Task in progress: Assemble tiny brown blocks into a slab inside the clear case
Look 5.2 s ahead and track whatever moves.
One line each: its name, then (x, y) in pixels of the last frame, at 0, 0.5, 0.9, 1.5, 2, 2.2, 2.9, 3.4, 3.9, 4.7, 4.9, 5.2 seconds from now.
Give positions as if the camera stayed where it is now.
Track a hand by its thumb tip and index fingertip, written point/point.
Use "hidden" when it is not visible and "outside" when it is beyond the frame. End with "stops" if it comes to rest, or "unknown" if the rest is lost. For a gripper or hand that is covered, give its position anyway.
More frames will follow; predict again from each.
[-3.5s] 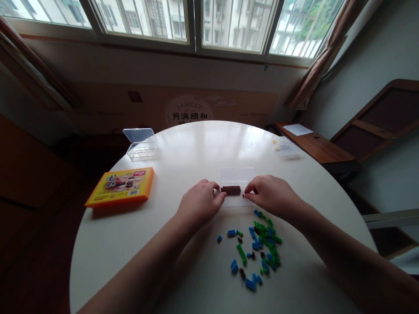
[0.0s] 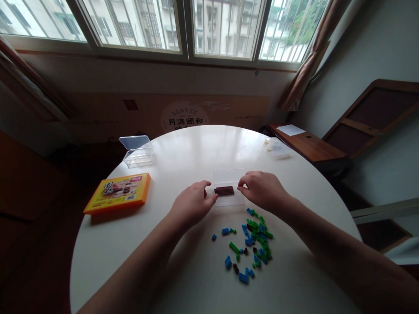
tiny brown block: hidden hidden hidden hidden hidden hidden hidden hidden (251, 217) (235, 191) stops
left hand: (218, 195)/(212, 186) (218, 196)/(213, 187) (217, 196)/(212, 188) (217, 196)/(213, 187) (217, 197)/(213, 188) (217, 196)/(213, 188) (214, 191)/(206, 196) stops
right hand: (240, 187)/(241, 190) (239, 189)/(237, 191) (239, 190)/(235, 192) (238, 188)/(233, 189) (238, 187)/(234, 190) (241, 186)/(236, 187) (255, 224)/(254, 233) (252, 216)/(250, 224) (251, 221)/(251, 228) (238, 190)/(237, 192) (240, 192)/(236, 194) (240, 189)/(238, 190)

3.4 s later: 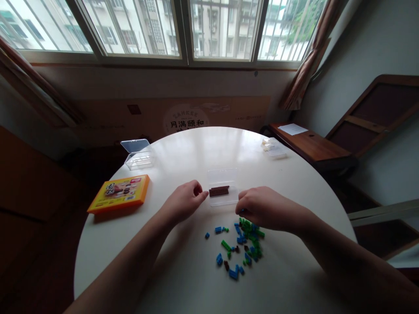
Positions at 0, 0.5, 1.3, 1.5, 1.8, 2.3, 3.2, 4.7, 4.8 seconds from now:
tiny brown block: hidden (243, 217) (230, 191) (231, 193) (231, 193) (231, 192) (229, 190) hidden hidden
left hand: (209, 192)/(202, 196) (209, 194)/(203, 197) (210, 194)/(204, 198) (210, 195)/(204, 197) (209, 196)/(204, 198) (211, 197)/(206, 189) (210, 196)/(209, 188) (210, 194)/(205, 196) (210, 194)/(203, 198)
right hand: (244, 215)/(242, 223) (243, 221)/(243, 227) (233, 190)/(231, 192) (234, 193)/(231, 194) (234, 189)/(232, 190) (233, 190)/(232, 193) (233, 189)/(230, 190) (247, 215)/(242, 222) (250, 222)/(247, 231)

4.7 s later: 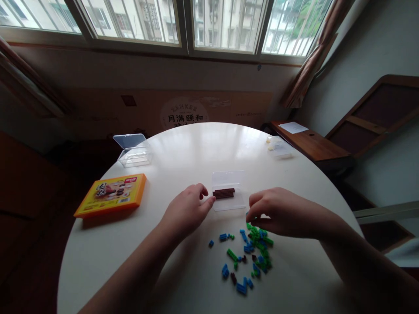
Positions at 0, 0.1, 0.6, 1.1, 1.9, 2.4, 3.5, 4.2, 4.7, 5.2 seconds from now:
tiny brown block: hidden hidden (247, 230) (238, 202) (233, 202) (237, 194) (235, 196) (233, 192) (233, 192) hidden
left hand: (213, 197)/(207, 198) (214, 198)/(206, 201) (210, 190)/(201, 197) (231, 207)/(230, 199) (233, 206)/(233, 208) (204, 184)/(203, 185) (219, 195)/(208, 173) (223, 214)/(214, 185) (224, 214)/(214, 191) (224, 211)/(212, 190)
right hand: (256, 222)/(250, 229) (259, 230)/(256, 240) (253, 231)/(253, 239) (242, 206)/(238, 204) (238, 204)/(233, 204) (241, 191)/(238, 194) (245, 195)/(234, 198) (244, 194)/(234, 196) (244, 194)/(235, 198) (251, 197)/(239, 198)

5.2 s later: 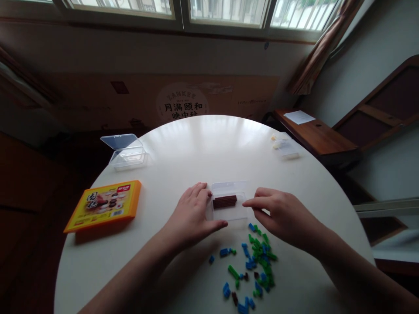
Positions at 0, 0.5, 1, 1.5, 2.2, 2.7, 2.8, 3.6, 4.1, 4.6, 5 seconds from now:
tiny brown block: (257, 275) (258, 257) (259, 239) (260, 223) (246, 208) (240, 203) (238, 204) (241, 210) stops
left hand: (226, 224)/(213, 198) (226, 290)/(221, 295) (233, 289)/(227, 301) (239, 299)/(231, 305) (235, 296)/(233, 303) (219, 228)/(217, 229) (220, 229)/(218, 230) (217, 220)/(217, 221) (218, 222)/(218, 223) stops
right hand: (255, 211)/(242, 210) (267, 268)/(272, 279) (268, 265)/(268, 278) (270, 229)/(263, 233) (256, 213)/(246, 215) (244, 207)/(238, 208) (244, 208)/(238, 209) (245, 207)/(239, 211) (241, 207)/(239, 211) stops

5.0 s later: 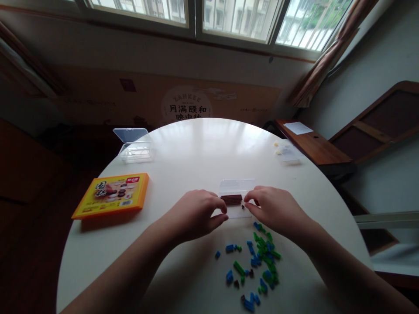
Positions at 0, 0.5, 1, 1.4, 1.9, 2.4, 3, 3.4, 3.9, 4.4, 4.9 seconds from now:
tiny brown block: (251, 273) (251, 273) (251, 273) (251, 273) (251, 273) (251, 273) (252, 238) (252, 218) (252, 197) (243, 204) (247, 208)
left hand: (225, 217)/(226, 218) (225, 217)/(225, 219) (222, 218)/(225, 220) (221, 217)/(223, 222) (222, 217)/(224, 222) (227, 228)/(227, 229) (233, 275)/(228, 273) (233, 274)/(226, 271) (235, 235)/(219, 240) (230, 216)/(214, 224) (227, 214)/(224, 217)
right hand: (247, 203)/(245, 206) (248, 204)/(243, 209) (250, 199)/(248, 203) (247, 200)/(246, 204) (245, 200)/(245, 204) (254, 214)/(253, 219) (261, 270)/(270, 279) (259, 265)/(268, 272) (254, 200)/(251, 199) (248, 206)/(242, 207) (251, 206)/(245, 208)

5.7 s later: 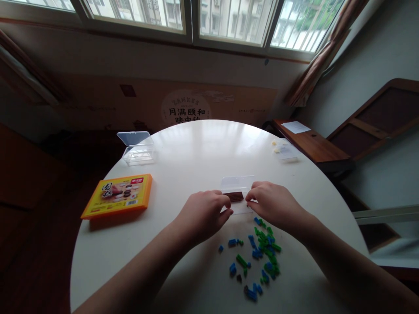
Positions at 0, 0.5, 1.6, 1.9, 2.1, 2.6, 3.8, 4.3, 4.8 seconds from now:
tiny brown block: (247, 205) (247, 204) (240, 203) (240, 205) (241, 205) (246, 201) (245, 198) (244, 195) (243, 194)
left hand: (231, 211)/(228, 214) (231, 212)/(229, 215) (239, 206)/(242, 205) (243, 208)/(240, 211) (242, 209)/(240, 210) (229, 204)/(228, 207) (228, 207)/(228, 209) stops
right hand: (250, 201)/(248, 206) (249, 201)/(248, 207) (244, 206)/(240, 206) (246, 209)/(241, 208) (248, 207)/(243, 208) (250, 199)/(246, 202) (252, 200)/(246, 203) (254, 196)/(245, 195) (251, 196)/(243, 195)

